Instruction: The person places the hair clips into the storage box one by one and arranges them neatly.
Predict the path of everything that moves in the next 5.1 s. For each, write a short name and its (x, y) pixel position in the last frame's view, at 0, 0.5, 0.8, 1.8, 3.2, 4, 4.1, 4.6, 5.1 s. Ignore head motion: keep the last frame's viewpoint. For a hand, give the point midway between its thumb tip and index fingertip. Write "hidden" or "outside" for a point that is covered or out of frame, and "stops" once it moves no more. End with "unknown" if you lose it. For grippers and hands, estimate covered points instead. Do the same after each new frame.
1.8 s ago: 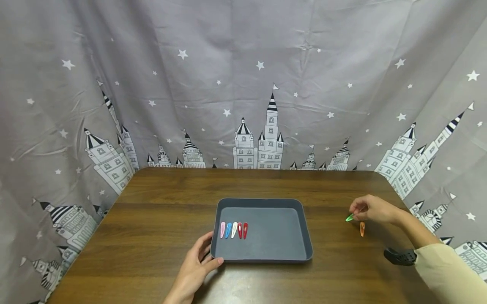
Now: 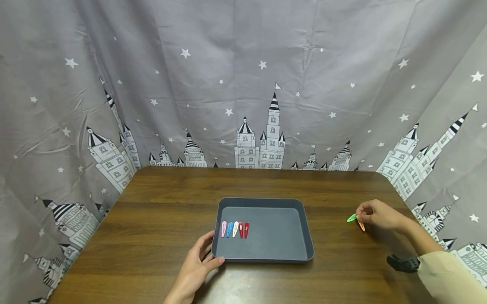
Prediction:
orange hair clip: (361, 225) (348, 219) (341, 218) (312, 210) (261, 214) (253, 230) stops
right hand: (346, 218) (334, 212) (326, 211) (300, 203) (250, 207) (242, 222) stops

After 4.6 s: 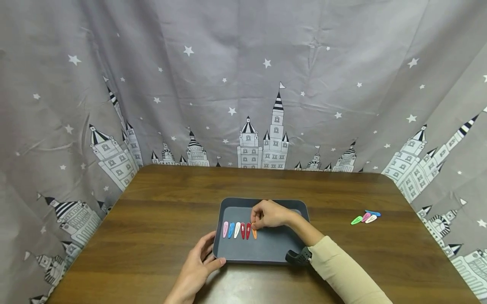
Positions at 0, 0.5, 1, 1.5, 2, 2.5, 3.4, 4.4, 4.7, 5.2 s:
right hand: (244, 225) (244, 226) (245, 224) (258, 217) (277, 207) (296, 201) (328, 199) (346, 218) (347, 220) (348, 215)

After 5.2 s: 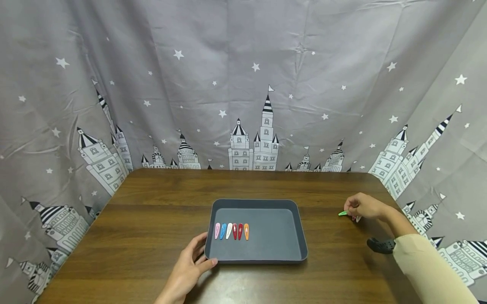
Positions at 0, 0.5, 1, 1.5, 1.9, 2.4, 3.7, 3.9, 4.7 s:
green hair clip: (343, 214) (338, 206) (331, 204) (320, 204) (311, 203) (297, 203) (257, 230) (254, 231) (253, 233)
right hand: (338, 213) (331, 205) (323, 202) (313, 202) (304, 201) (291, 201) (247, 226) (244, 227) (243, 228)

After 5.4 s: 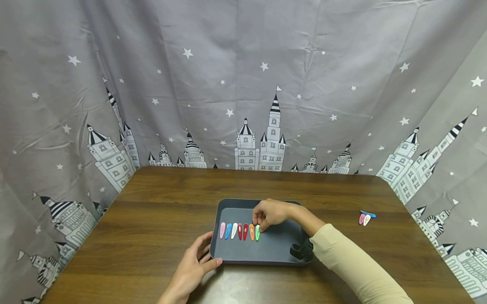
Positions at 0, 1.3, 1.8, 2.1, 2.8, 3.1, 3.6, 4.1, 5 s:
right hand: (249, 228) (273, 216) (289, 210) (300, 207) (326, 202) (334, 202) (347, 205) (360, 210) (362, 216)

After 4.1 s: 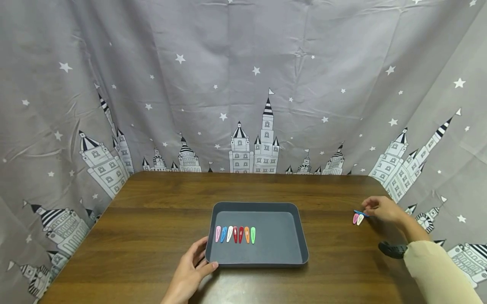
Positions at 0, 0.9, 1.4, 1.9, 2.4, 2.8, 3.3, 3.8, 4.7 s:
blue hair clip: (361, 213) (360, 212) (359, 211) (361, 205) (352, 201) (346, 200) (338, 200) (331, 201) (319, 202)
right hand: (353, 210) (355, 215) (354, 213) (352, 205) (343, 202) (338, 200) (330, 200) (323, 201) (312, 203)

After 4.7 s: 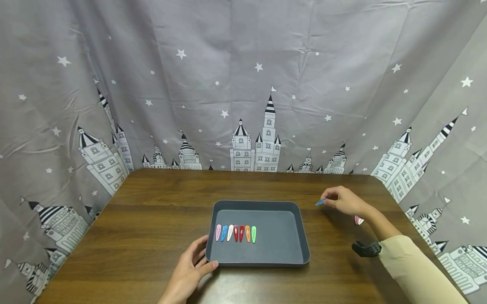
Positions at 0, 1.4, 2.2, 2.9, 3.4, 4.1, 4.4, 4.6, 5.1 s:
blue hair clip: (321, 202) (281, 207) (263, 230) (261, 235) stops
right hand: (313, 202) (272, 206) (254, 225) (252, 229) (251, 229) (259, 223) (266, 219) (270, 216) (281, 210)

